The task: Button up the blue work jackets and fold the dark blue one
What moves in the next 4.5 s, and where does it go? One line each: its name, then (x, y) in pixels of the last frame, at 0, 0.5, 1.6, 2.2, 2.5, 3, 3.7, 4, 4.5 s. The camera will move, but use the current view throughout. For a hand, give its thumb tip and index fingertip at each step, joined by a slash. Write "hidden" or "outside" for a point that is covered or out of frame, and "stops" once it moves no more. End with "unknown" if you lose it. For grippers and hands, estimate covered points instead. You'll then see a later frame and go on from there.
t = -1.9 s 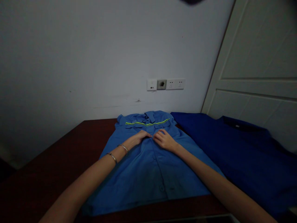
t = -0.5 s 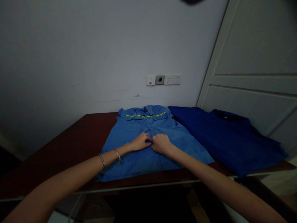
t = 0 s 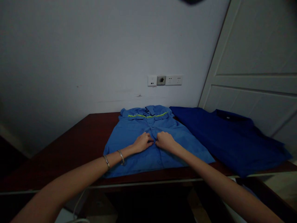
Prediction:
left hand: (152, 143)/(154, 143) (154, 139)/(156, 138) (154, 140)/(156, 139) (154, 139)/(156, 139) (154, 139)/(156, 139) (153, 140)/(152, 138) (153, 138)/(150, 136) stops
right hand: (158, 141)/(158, 140) (162, 136)/(161, 139) (159, 137)/(157, 139) (159, 137)/(157, 139) (159, 139)/(155, 138) stops

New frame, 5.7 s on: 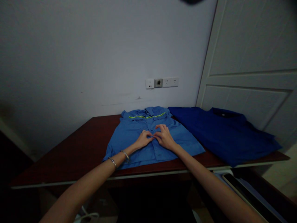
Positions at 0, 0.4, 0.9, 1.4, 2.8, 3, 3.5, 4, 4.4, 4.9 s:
left hand: (154, 138)/(154, 138) (154, 139)/(153, 139) (154, 139)/(154, 139) (154, 138)/(154, 139) (148, 135)/(149, 135) stops
right hand: (155, 136)/(154, 137) (156, 134)/(152, 132) (154, 137)/(150, 136) (155, 135)/(149, 132) (151, 134)/(148, 132) (151, 134)/(148, 132) (153, 133)/(152, 133) stops

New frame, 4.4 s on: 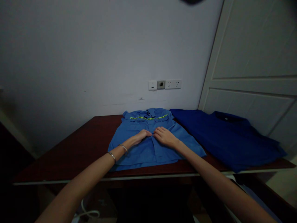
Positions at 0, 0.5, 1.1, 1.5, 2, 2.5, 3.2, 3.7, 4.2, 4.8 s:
right hand: (155, 137)/(155, 137) (156, 138)/(155, 137) (164, 170)/(160, 156) (166, 155)/(161, 155) (169, 140)/(167, 141) (165, 142)/(162, 142) (162, 145)/(160, 146) (161, 145)/(159, 146) (162, 146)/(159, 145) (163, 141)/(159, 144)

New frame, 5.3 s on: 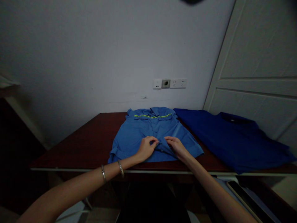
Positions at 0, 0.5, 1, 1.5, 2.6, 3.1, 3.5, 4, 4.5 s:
left hand: (157, 142)/(160, 143) (157, 143)/(159, 143) (155, 144)/(156, 142) (158, 144)/(152, 139) (159, 145)/(161, 145) (157, 141)/(158, 145) (156, 142)/(157, 145) (155, 142)/(156, 144) (154, 142)/(158, 142)
right hand: (164, 140)/(160, 141) (161, 143)/(160, 143) (161, 144)/(158, 144) (160, 144)/(157, 143) (161, 142)/(158, 142) (160, 141)/(158, 141) (161, 140)/(159, 139) (163, 144)/(157, 143) (167, 148)/(160, 143)

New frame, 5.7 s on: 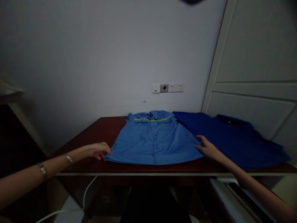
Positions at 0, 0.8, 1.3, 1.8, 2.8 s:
left hand: (113, 154)/(111, 154) (124, 132)/(120, 134) (120, 133)/(118, 135) (128, 125)/(123, 126) (138, 123)/(136, 121)
right hand: (196, 145)/(196, 137) (182, 130)/(183, 130) (186, 131)/(185, 132) (172, 121)/(178, 122) (165, 117)/(165, 116)

